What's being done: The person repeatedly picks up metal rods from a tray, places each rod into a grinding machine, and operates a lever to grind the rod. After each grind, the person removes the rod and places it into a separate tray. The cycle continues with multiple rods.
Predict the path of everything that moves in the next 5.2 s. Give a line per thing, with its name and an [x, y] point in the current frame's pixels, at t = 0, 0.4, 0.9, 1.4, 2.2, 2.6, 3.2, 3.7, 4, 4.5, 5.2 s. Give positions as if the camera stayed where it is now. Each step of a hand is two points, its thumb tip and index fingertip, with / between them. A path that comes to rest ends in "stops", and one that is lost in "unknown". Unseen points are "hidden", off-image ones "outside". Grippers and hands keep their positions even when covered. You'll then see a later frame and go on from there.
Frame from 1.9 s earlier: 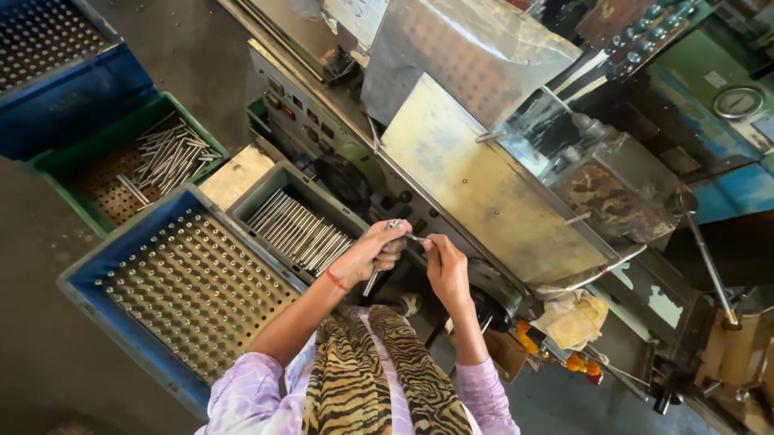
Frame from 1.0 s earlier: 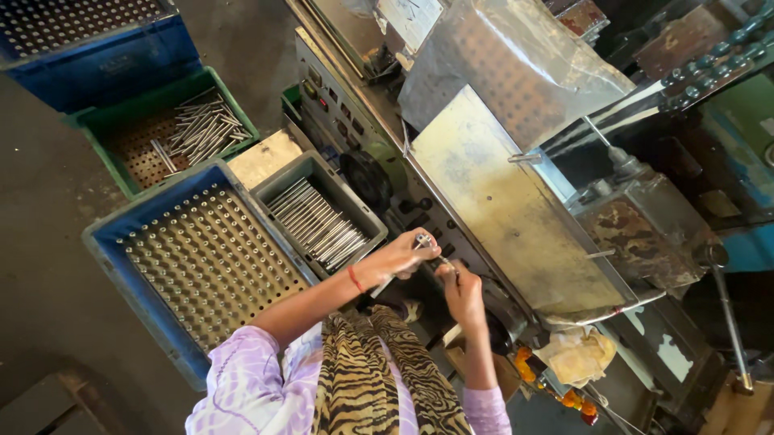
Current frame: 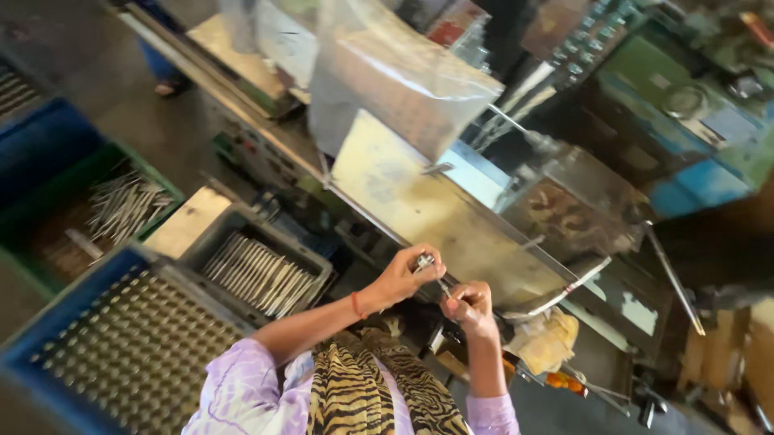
steel rod: [448, 231] [497, 178] [485, 149] [487, 124] [497, 124] [509, 110] [509, 110] hidden hidden hidden hidden
steel rod: [507, 118] [507, 118] [507, 118] [492, 120] [498, 118] [525, 118] [350, 224] [307, 262] [312, 262] [313, 290] [292, 286]
small metal ring clamp: [423, 261] [457, 182] [483, 123] [467, 105] [468, 102] [486, 87] hidden hidden hidden hidden hidden
small metal ring clamp: hidden [487, 100] [487, 100] [474, 106] [477, 105] [532, 105] [350, 222] [298, 244] [299, 260] [282, 290] [260, 262]
long steel machine lever: [675, 279] [671, 263] [658, 276] [664, 273] [676, 278] stops
metal snap gauge: hidden hidden hidden hidden hidden hidden hidden [458, 229] [342, 258] [352, 273] [543, 229]
left hand: [445, 270]/[440, 267] [530, 152]/[527, 144] [498, 117]/[490, 108] [492, 112]/[476, 105] [492, 104]/[475, 103] [527, 131]/[517, 140] [362, 226]/[348, 235] [298, 226]/[311, 227] [310, 241]/[318, 231] [294, 261]/[298, 258] [273, 242]/[282, 250]
right hand: [453, 302]/[456, 311] [694, 261]/[692, 275] [689, 305]/[679, 328] [702, 306]/[688, 327] [689, 330]/[693, 342] [528, 365]/[514, 372] [564, 253]/[577, 265] [450, 223]/[447, 228] [332, 253]/[339, 263] [349, 265]/[356, 273] [531, 214]/[538, 230]

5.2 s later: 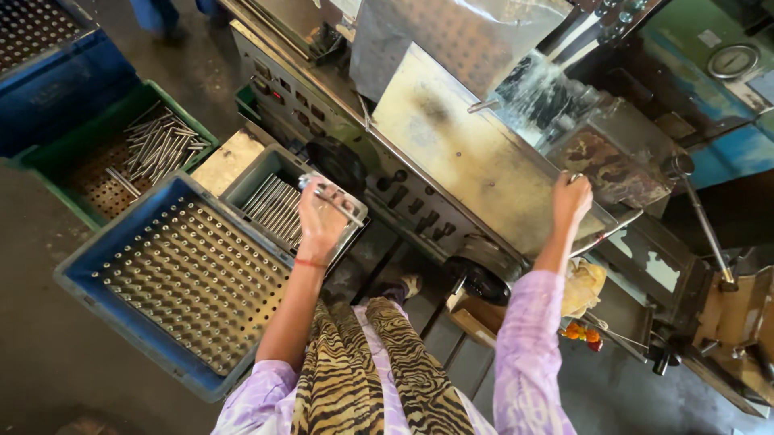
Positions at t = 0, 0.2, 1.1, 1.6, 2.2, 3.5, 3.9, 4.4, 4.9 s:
steel rod: [339, 207] [364, 200] [355, 205] [317, 209] [308, 200] hidden hidden hidden hidden
steel rod: hidden hidden hidden hidden hidden hidden [246, 275] [353, 269] [366, 237]
small metal ring clamp: [307, 182] [329, 170] [357, 203] [318, 207] [307, 199] [393, 232] [370, 233] [363, 225] [372, 232]
small metal wrench: hidden hidden [380, 208] [348, 208] [351, 203] [417, 242] [396, 240] [389, 234] [400, 234]
left hand: [312, 173]/[321, 182] [327, 177]/[344, 177] [372, 203]/[362, 201] [337, 196]/[335, 214] [325, 182]/[322, 205] [228, 307]/[232, 315] [220, 261]/[235, 259] [370, 234]/[369, 220] [385, 242]/[379, 226]
right hand: [562, 163]/[567, 181] [569, 161]/[584, 171] [385, 212]/[376, 222] [362, 200]/[354, 214] [339, 200]/[340, 195] [413, 243]/[414, 238] [391, 241]/[392, 236] [392, 235]/[391, 228] [416, 230]/[403, 246]

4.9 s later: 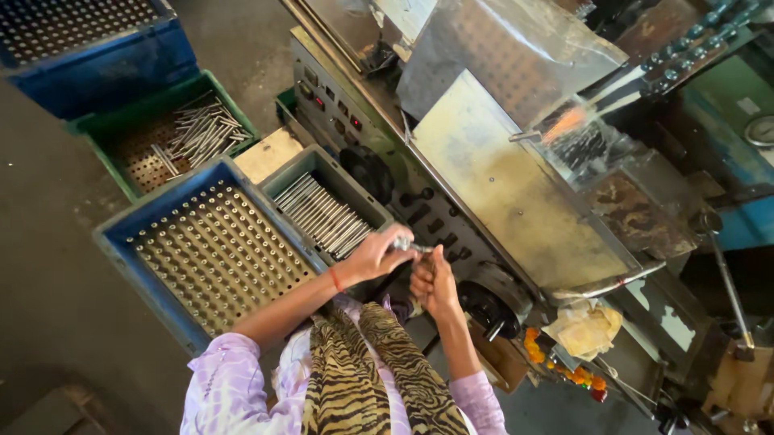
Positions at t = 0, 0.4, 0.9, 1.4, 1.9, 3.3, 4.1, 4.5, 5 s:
steel rod: hidden hidden hidden hidden hidden [564, 134] [555, 120] [558, 117] [586, 131]
steel rod: [394, 247] [387, 263] [425, 245] [430, 252] [508, 232] [556, 150] [561, 126] [569, 123] [591, 115]
small metal ring clamp: hidden hidden hidden hidden hidden [561, 106] [545, 102] [541, 103] [591, 91]
small metal ring clamp: [400, 243] [410, 236] [436, 236] [468, 221] [527, 222] [563, 121] [552, 102] [555, 100] [581, 80]
small metal wrench: [423, 250] [433, 253] [461, 265] [482, 251] [539, 257] hidden hidden hidden hidden
long steel machine lever: [730, 290] [730, 290] [730, 290] [730, 290] [730, 290] [708, 293] [716, 287] [727, 283] [731, 284]
left hand: [412, 254]/[408, 238] [426, 244]/[422, 242] [453, 248]/[448, 240] [478, 233]/[478, 229] [539, 237]/[533, 233] [582, 119]/[573, 113] [575, 110]/[556, 98] [578, 106]/[560, 97] [603, 102]/[595, 107]
right hand: [440, 248]/[424, 263] [439, 256]/[441, 251] [461, 262]/[460, 259] [481, 268]/[478, 273] [542, 268]/[536, 270] [741, 335]/[720, 350] [739, 337]/[722, 351] [730, 330]/[716, 346] [561, 364]/[555, 372]

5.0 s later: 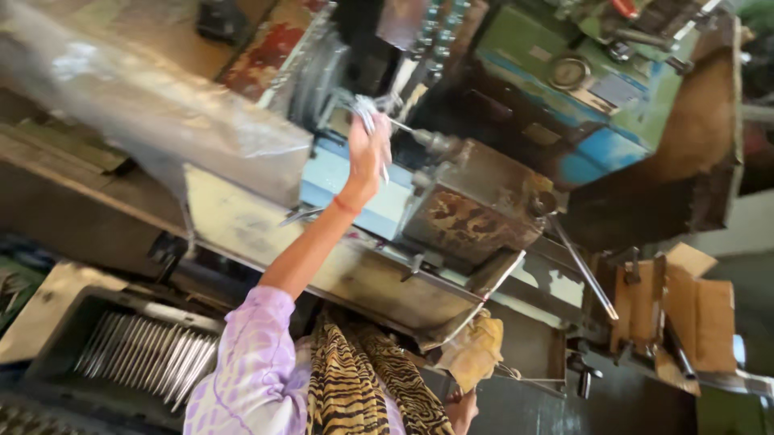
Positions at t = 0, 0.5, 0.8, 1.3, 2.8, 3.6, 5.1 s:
steel rod: [380, 155] [248, 253] [196, 301] [130, 370] hidden hidden hidden
steel rod: hidden hidden hidden hidden hidden outside [189, 409]
small metal ring clamp: [363, 109] [249, 250] [196, 298] [129, 367] [257, 350] [222, 370] [193, 395]
small metal wrench: hidden hidden [271, 305] [182, 332] [288, 355] [254, 370] [246, 394]
left hand: [380, 117]/[378, 122] [271, 247]/[253, 259] [221, 286]/[209, 306] [144, 343]/[140, 363] outside outside [224, 397]/[213, 388]
right hand: [476, 369]/[473, 379] [451, 351]/[447, 350] [271, 304]/[264, 309] [185, 323]/[185, 336] [282, 358]/[287, 350] [245, 375]/[251, 364] [241, 399]/[252, 380]

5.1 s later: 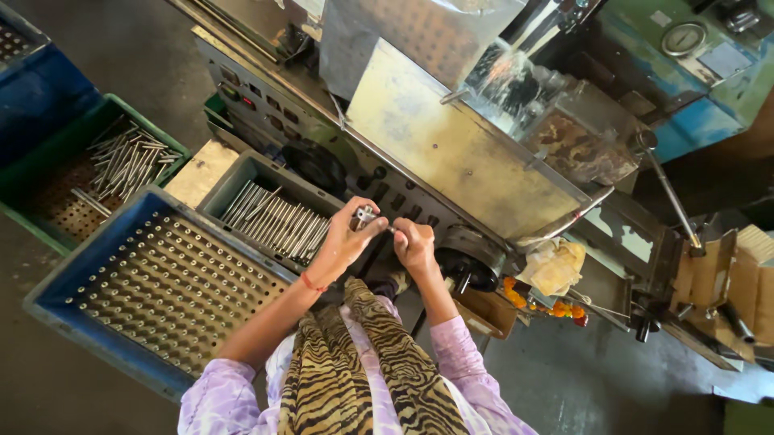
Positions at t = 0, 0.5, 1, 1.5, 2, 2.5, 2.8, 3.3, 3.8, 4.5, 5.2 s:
steel rod: [359, 225] [355, 255] [364, 265] [348, 264] [392, 177] [497, 117] [503, 112] [497, 118] [498, 113] [497, 109] [496, 105]
small metal ring clamp: [364, 215] [378, 215] [383, 228] [371, 218] [396, 170] [443, 132] [468, 111] [506, 79] hidden hidden hidden
small metal wrench: [394, 231] [403, 237] [412, 245] [408, 242] hidden hidden hidden hidden hidden hidden hidden
left hand: [387, 221]/[378, 214] [395, 224]/[392, 220] [400, 233]/[393, 230] [379, 219]/[376, 222] [401, 184]/[393, 170] [519, 80]/[506, 83] [520, 75]/[504, 72] [517, 85]/[498, 77] [493, 61]/[490, 78] [483, 60]/[489, 78] [519, 64]/[506, 71]
right hand: [394, 230]/[397, 224] [411, 251]/[410, 261] [419, 251]/[429, 264] [401, 246]/[411, 250] [529, 205]/[530, 208] [691, 196]/[692, 209] [694, 209]/[698, 220] [698, 217]/[682, 233] stops

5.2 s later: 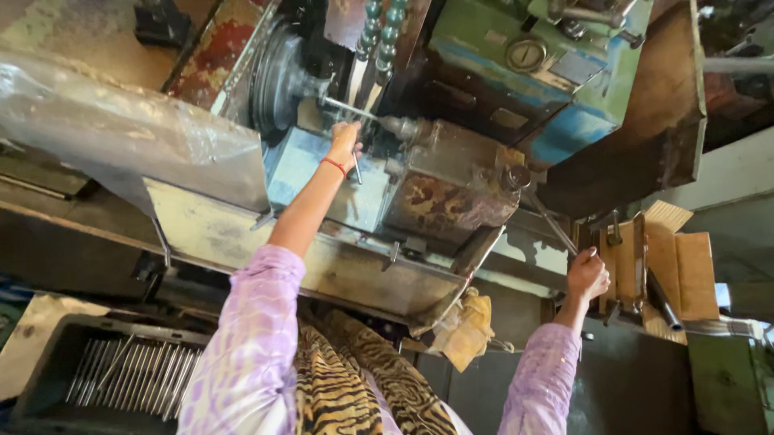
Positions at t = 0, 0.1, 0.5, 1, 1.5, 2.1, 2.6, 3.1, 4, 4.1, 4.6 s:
steel rod: [352, 110] [352, 110] [350, 128] [357, 124] [342, 119] [350, 116] [268, 242] [206, 318] [180, 375] [175, 392] [179, 372]
steel rod: [356, 164] [353, 154] [351, 142] [365, 121] [355, 112] [355, 111] [355, 111] [355, 111] hidden hidden hidden
small metal ring clamp: hidden hidden [335, 110] [341, 101] [328, 99] [303, 91] [303, 91] hidden hidden hidden hidden
small metal ring clamp: [323, 95] [323, 95] [327, 103] [332, 102] [313, 105] [314, 85] [256, 228] [167, 327] [140, 397] [135, 407] [132, 401]
metal snap gauge: hidden hidden hidden hidden hidden hidden hidden [380, 229] [196, 385] [197, 388] [191, 403]
left hand: [366, 112]/[358, 118] [362, 110]/[344, 97] [348, 98]/[342, 93] [362, 98]/[344, 95] [344, 93]/[324, 89] [333, 71]/[326, 82] [272, 223]/[267, 238] [146, 305]/[149, 294] [110, 369]/[112, 380] [119, 387]/[120, 388] [110, 370]/[113, 385]
right hand: [596, 237]/[587, 253] [594, 238]/[586, 254] [588, 245]/[582, 259] [596, 242]/[588, 260] [586, 249]/[581, 263] [538, 333]/[528, 336] [508, 341]/[505, 344] [369, 222]/[382, 236] [186, 388]/[201, 380] [181, 388]/[198, 384] [184, 403]/[195, 395]

